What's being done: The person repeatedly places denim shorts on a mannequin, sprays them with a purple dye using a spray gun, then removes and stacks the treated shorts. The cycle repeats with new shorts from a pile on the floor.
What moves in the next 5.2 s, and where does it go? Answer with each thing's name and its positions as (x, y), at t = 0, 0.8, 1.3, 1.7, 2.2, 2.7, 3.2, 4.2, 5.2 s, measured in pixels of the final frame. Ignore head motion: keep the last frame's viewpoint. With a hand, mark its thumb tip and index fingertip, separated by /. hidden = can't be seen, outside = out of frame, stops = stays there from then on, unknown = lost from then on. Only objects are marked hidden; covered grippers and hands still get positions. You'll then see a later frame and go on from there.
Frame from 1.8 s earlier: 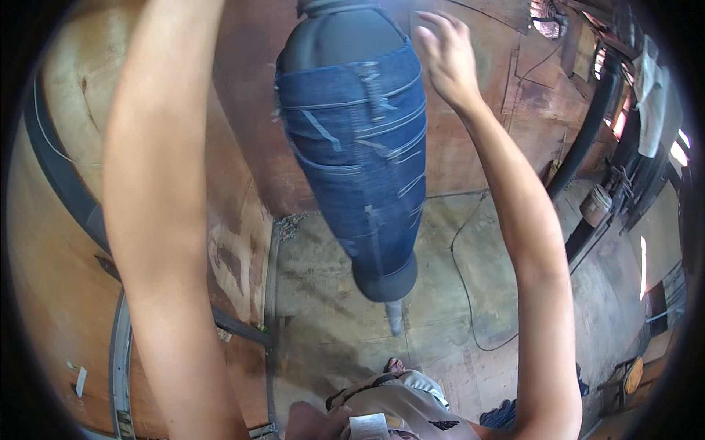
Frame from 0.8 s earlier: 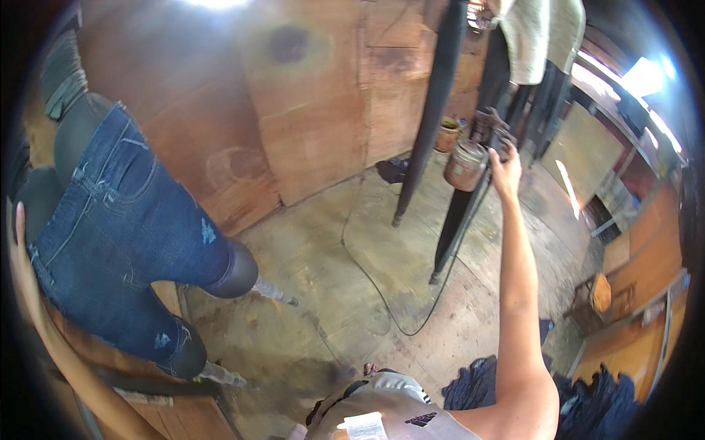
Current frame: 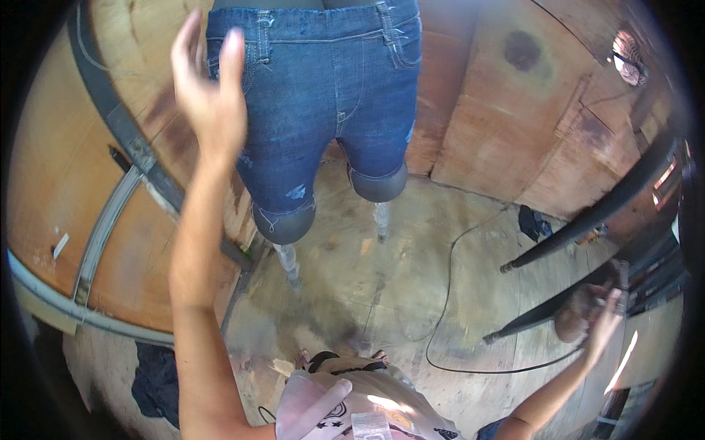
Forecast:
distressed blue denim shorts: (319, 93) (314, 103) (314, 103) (321, 92) (329, 87) (335, 90) (339, 104) (334, 101) (316, 94)
black inflatable mannequin legs: (284, 222) (271, 226) (271, 226) (281, 220) (289, 201) (289, 196) (288, 213) (279, 215) (298, 241)
metal spray gun with cup: (589, 306) (323, 327) (364, 338) (457, 281) (447, 255) (402, 293) (256, 285) (292, 324) (402, 313)
left hand: (242, 41)/(197, 21) (338, 360)/(340, 365) (314, 243)/(321, 244) outside outside outside outside outside outside
right hand: (618, 290)/(605, 289) (339, 323)/(360, 306) (378, 313)/(391, 298) (477, 324)/(483, 246) (454, 251)/(457, 221) (401, 270)/(415, 257) (317, 299)/(353, 251) (312, 300)/(335, 284) (410, 289)/(430, 252)

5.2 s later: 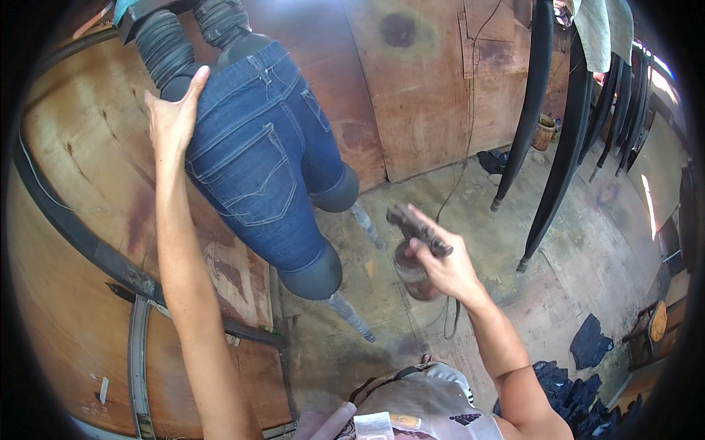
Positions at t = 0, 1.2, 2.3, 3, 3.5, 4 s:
distressed blue denim shorts: (262, 154) (275, 140) (277, 141) (279, 148) (271, 143) (278, 141)
black inflatable mannequin legs: (312, 277) (288, 260) (296, 263) (309, 266) (291, 271) (281, 267)
metal spray gun with cup: (416, 247) (431, 245) (369, 234) (356, 270) (365, 221) (386, 247)
left hand: (208, 72)/(142, 96) (189, 67)/(190, 73) (209, 70)/(169, 81) (221, 61)/(153, 86) (206, 70)/(156, 83) (190, 74)/(165, 73)
right hand: (416, 243)/(412, 210) (423, 227)/(411, 199) (375, 257)/(359, 201) (356, 298)/(339, 239) (370, 251)/(355, 187) (377, 236)/(359, 200)

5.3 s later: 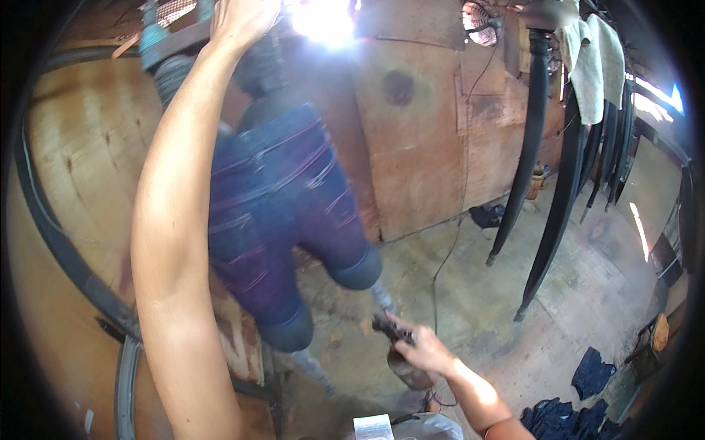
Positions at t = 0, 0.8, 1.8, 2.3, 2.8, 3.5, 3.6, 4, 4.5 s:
distressed blue denim shorts: (281, 209) hidden (273, 215) (273, 215) (273, 215) (267, 213) (267, 215) (275, 211) (289, 212)
metal spray gun with cup: (401, 346) (555, 175) (553, 195) stops
right hand: (399, 345)/(391, 315) (561, 160)/(557, 161) (486, 371)/(490, 358) outside (390, 280)/(388, 274) (362, 238)/(360, 247) (362, 238)/(360, 246) (364, 236)/(363, 245) (381, 249)/(385, 266)

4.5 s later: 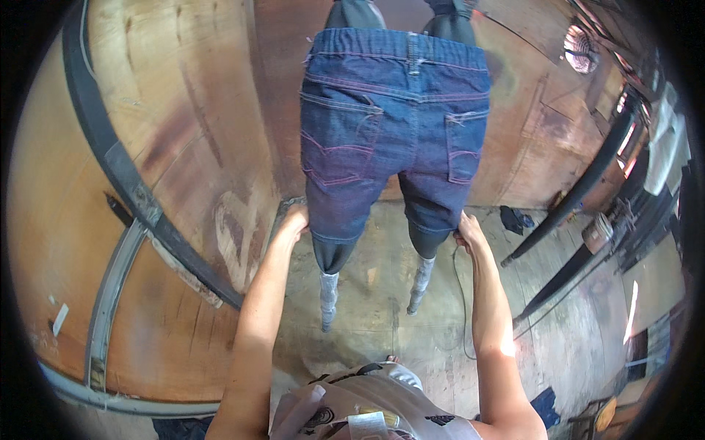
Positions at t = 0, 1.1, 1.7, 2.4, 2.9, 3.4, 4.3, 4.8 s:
distressed blue denim shorts: (394, 132) (374, 131) (386, 255) (352, 418) (349, 402) outside hidden hidden
left hand: (314, 205)/(318, 211) (300, 203)/(309, 206) (341, 308)/(341, 316) outside (347, 433)/(334, 430) outside outside (346, 417)/(343, 417)
right hand: (456, 204)/(454, 222) (433, 201)/(428, 209) (427, 285)/(425, 283) (412, 423)/(416, 420) (378, 437)/(385, 431) (388, 401)/(397, 404) (394, 428)/(395, 426) outside

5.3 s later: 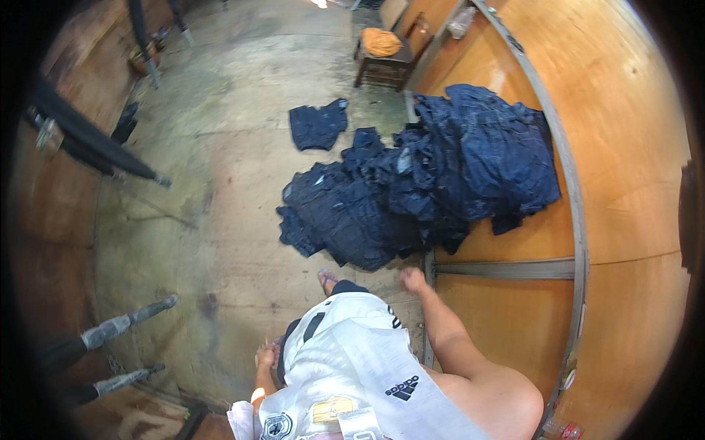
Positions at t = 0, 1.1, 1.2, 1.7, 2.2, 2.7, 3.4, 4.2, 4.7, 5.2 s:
blue denim shorts with loose threads: hidden (494, 157) (478, 163) (252, 297) (209, 396) (231, 382) (163, 398) (169, 378) (191, 357) (167, 353)
left hand: (273, 343)/(276, 347) (277, 285)/(278, 286) (295, 264)/(297, 261) (278, 292)/(267, 270) (216, 405)/(205, 390) (271, 419)/(270, 416) (186, 409)/(191, 406) (185, 400)/(186, 398) (181, 357)/(188, 362) (180, 367)/(188, 368)
right hand: (402, 272)/(403, 274) (509, 139)/(514, 137) (483, 161)/(489, 158) (295, 281)/(292, 262) (210, 356)/(198, 343) (233, 365)/(229, 356) (139, 366)/(139, 357) (177, 366)/(178, 361) (180, 324)/(187, 321) (162, 329)/(167, 328)

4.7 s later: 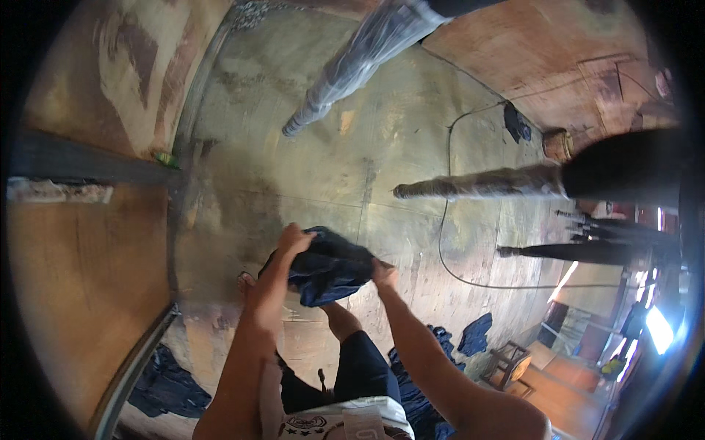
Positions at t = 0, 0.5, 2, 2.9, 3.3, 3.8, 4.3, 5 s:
blue denim shorts with loose threads: (325, 266) (325, 211) hidden hidden hidden hidden hidden hidden
left hand: (316, 235)/(299, 234) (281, 203)/(275, 211) unknown
right hand: (375, 258)/(375, 267) (366, 216)/(362, 221) unknown

